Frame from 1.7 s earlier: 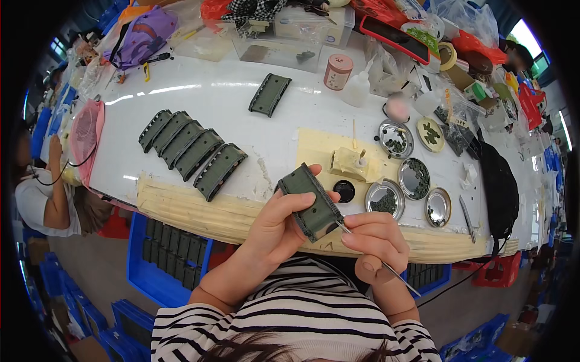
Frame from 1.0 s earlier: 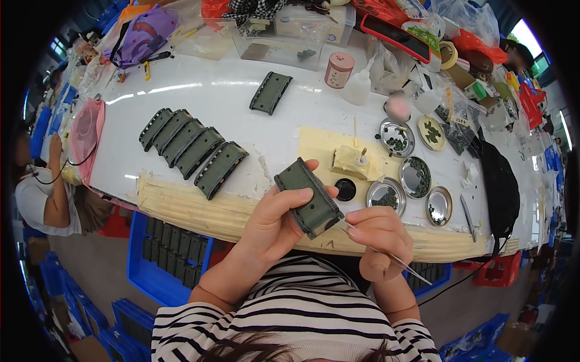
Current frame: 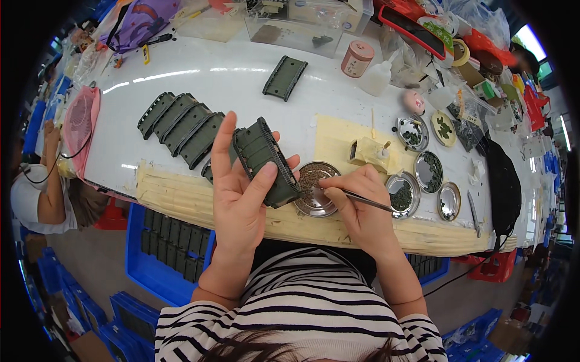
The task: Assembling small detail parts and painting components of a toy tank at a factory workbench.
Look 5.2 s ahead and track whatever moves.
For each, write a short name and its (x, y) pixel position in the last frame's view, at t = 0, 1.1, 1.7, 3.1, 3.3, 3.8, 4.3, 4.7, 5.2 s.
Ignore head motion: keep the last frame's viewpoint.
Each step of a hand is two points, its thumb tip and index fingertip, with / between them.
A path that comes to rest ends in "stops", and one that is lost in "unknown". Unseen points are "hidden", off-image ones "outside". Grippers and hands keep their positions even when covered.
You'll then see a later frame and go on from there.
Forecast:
green toy tank hull: (266, 163) (338, 192) (339, 192) (311, 182) (317, 183) (319, 183) (320, 183) (323, 184) (325, 186)
metal tweezers: (357, 197) (409, 227) (413, 224) (413, 247) (397, 248) (401, 242) (395, 242) (391, 255) (394, 260)
left hand: (268, 163)/(252, 124) (327, 180)/(348, 187) (331, 182)/(354, 184) (309, 172)/(307, 152) (315, 171)/(313, 156) (316, 170)/(320, 158) (317, 171)/(320, 159) (318, 173)/(324, 159) (324, 176)/(323, 159)
right hand: (326, 194)/(329, 185) (369, 214)/(360, 193) (377, 207)/(363, 193) (386, 238)/(371, 221) (372, 236)/(358, 223) (377, 232)/(361, 217) (368, 230)/(358, 217) (356, 248)/(355, 227) (368, 261)/(358, 230)

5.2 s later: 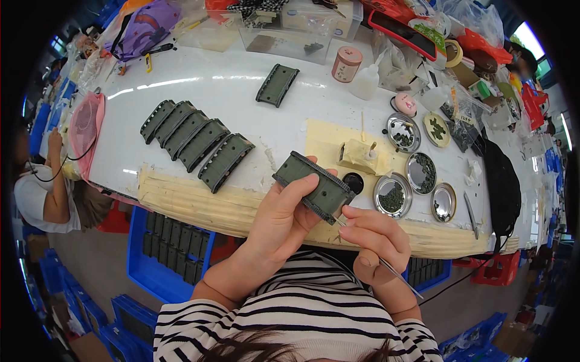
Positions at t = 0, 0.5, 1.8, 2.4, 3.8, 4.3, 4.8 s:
green toy tank hull: (314, 187) (314, 188) (319, 167) (319, 202) (325, 190) (322, 214) (327, 221)
metal tweezers: (379, 258) (383, 258) (411, 247) (432, 164) (421, 242) (405, 244) (402, 247)
left hand: (311, 177)/(312, 162) (310, 178)/(312, 161) (278, 151)/(321, 154) (322, 204)/(324, 170) (317, 205)/(319, 174) (328, 228)/(333, 196) (331, 233)/(338, 206)
right hand: (352, 259)/(344, 228) (357, 251)/(350, 231) (421, 253)/(381, 224) (428, 172)/(432, 171) (387, 213)/(392, 201) (369, 213)/(370, 201) (368, 215)/(372, 203)

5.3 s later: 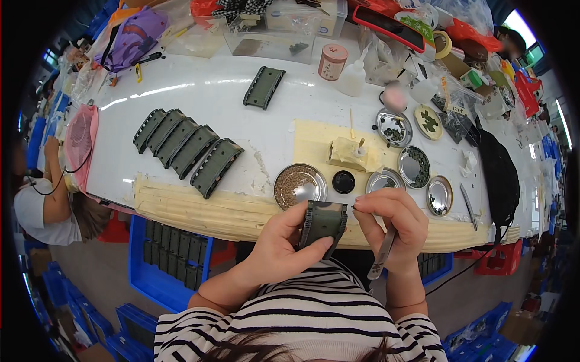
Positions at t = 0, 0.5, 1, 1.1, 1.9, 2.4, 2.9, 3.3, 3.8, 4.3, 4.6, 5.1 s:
green toy tank hull: (323, 228) (324, 231) (323, 234) (325, 236) (318, 223) (323, 226) (323, 225) (329, 225) (319, 217) (329, 223) (329, 231) (330, 230)
metal tweezers: (385, 248) (369, 253) (369, 256) (374, 255) (453, 195) (442, 197) (461, 197) (393, 243) (350, 256) (375, 251) (366, 253) (359, 261)
left hand: (327, 241)/(334, 212) (327, 245)/(335, 216) (329, 246)/(338, 216) (330, 247)/(339, 218) (324, 236)/(331, 204) (328, 237)/(335, 209) (332, 229)/(329, 179) (335, 222)/(346, 220) (326, 214)/(336, 208) (334, 233)/(329, 178) (337, 239)/(340, 184) (336, 237)/(337, 182)
right hand: (356, 212)/(361, 202) (352, 212)/(354, 205) (352, 216)/(353, 206) (352, 215)/(355, 206) (437, 192)/(439, 188) (438, 201)/(441, 195) (449, 192)/(451, 188) (363, 219)/(363, 211) (346, 221)/(345, 202) (346, 213)/(351, 202) (344, 213)/(346, 202) (347, 221)/(344, 203)

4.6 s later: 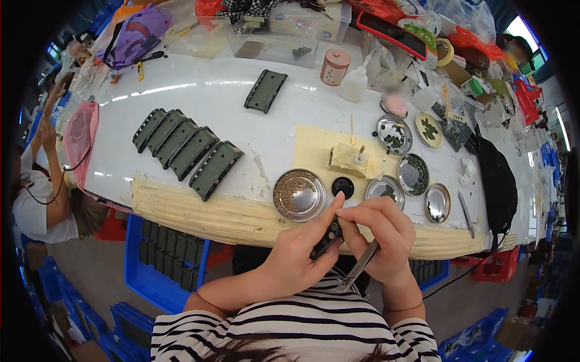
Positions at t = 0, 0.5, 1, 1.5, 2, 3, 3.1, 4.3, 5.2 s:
green toy tank hull: (327, 237) (328, 236) (331, 236) (331, 238) (333, 236) (310, 213) (310, 214) (322, 222) (316, 206)
metal tweezers: (364, 260) (357, 267) (377, 262) (372, 264) (373, 268) (431, 203) (411, 188) (405, 190) (382, 186)
thin glue applicator stick: (361, 151) (361, 151) (361, 151) (361, 151) (361, 151) (361, 151) (361, 151) (364, 177) (365, 158)
left hand: (334, 245)/(339, 190) (334, 242)/(337, 188) (336, 245)/(340, 189) (336, 242)/(343, 190) (335, 242)/(343, 190) (314, 213)/(327, 187) (308, 198)/(324, 186) (312, 185)/(344, 191) (307, 185)/(325, 168)
right hand: (343, 219)/(346, 208) (346, 227)/(344, 210) (347, 228)/(348, 209) (346, 227)/(350, 213) (344, 229)/(350, 215) (400, 171)/(396, 168) (385, 162)/(388, 152) (382, 167)/(376, 164) (368, 158)/(373, 153)

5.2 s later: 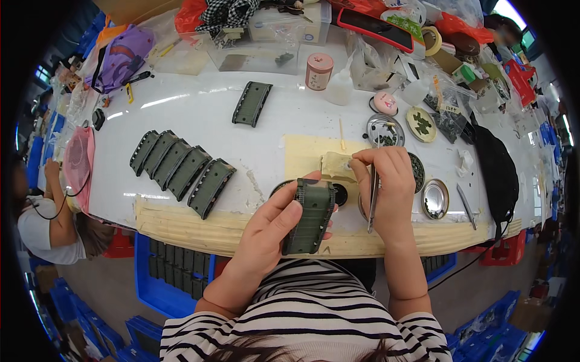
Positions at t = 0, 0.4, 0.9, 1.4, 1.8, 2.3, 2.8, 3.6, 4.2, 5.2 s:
green toy tank hull: (308, 217) (308, 219) (309, 219) (308, 219) (318, 212) (312, 217) (311, 226) (313, 230) (297, 204) (302, 195)
metal tweezers: (374, 190) (395, 205) (386, 206) (385, 206) (391, 189) (372, 183) (369, 226) (358, 234) (371, 231) (379, 182)
thin glue applicator stick: (354, 164) (350, 196) (349, 197) (348, 197) (361, 159) (353, 160) (348, 159) (348, 159) (348, 159) (353, 155)
left hand: (296, 200)/(316, 177) (326, 228)/(314, 202) (329, 230)/(314, 206) (329, 230)/(314, 207) (305, 221)/(319, 193) (289, 223)/(323, 199) (286, 208)/(331, 205) (291, 216)/(333, 216) (317, 221)/(300, 173) (307, 211)/(297, 172)
right hand: (358, 163)/(363, 158) (365, 186)/(366, 181) (358, 185)/(356, 182) (357, 185)/(355, 183) (369, 156)/(376, 154) (356, 164)/(360, 152) (328, 233)/(342, 194) (321, 241)/(327, 203) (329, 236)/(344, 200) (361, 161)/(366, 153)

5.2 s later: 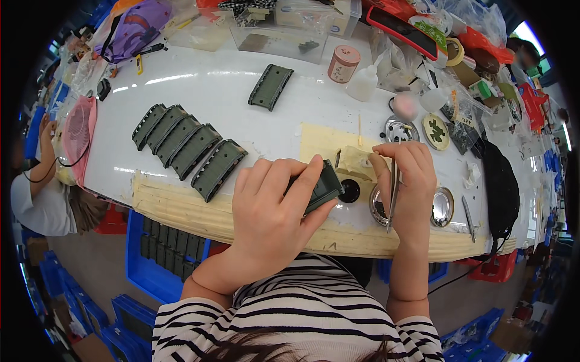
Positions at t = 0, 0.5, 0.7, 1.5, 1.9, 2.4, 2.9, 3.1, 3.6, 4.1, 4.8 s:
green toy tank hull: (317, 187) (318, 188) (319, 189) (319, 190) (312, 197) (255, 208) (294, 222) (298, 224) (301, 225) stops
metal tweezers: (394, 183) (397, 205) (396, 205) (395, 189) (397, 192) (412, 190) (362, 229) (358, 232) (360, 234) stops
thin glue applicator stick: (373, 152) (365, 188) (364, 187) (375, 157) stops
right hand: (378, 159)/(385, 152) (365, 187)/(373, 180) (364, 186)/(373, 179) (378, 161)/(387, 156) (380, 164)/(388, 150) (389, 169)/(397, 162) (339, 208)/(341, 192) (336, 213)/(336, 195) (339, 213)/(337, 198) (339, 213)/(338, 196) (342, 216)/(335, 206)

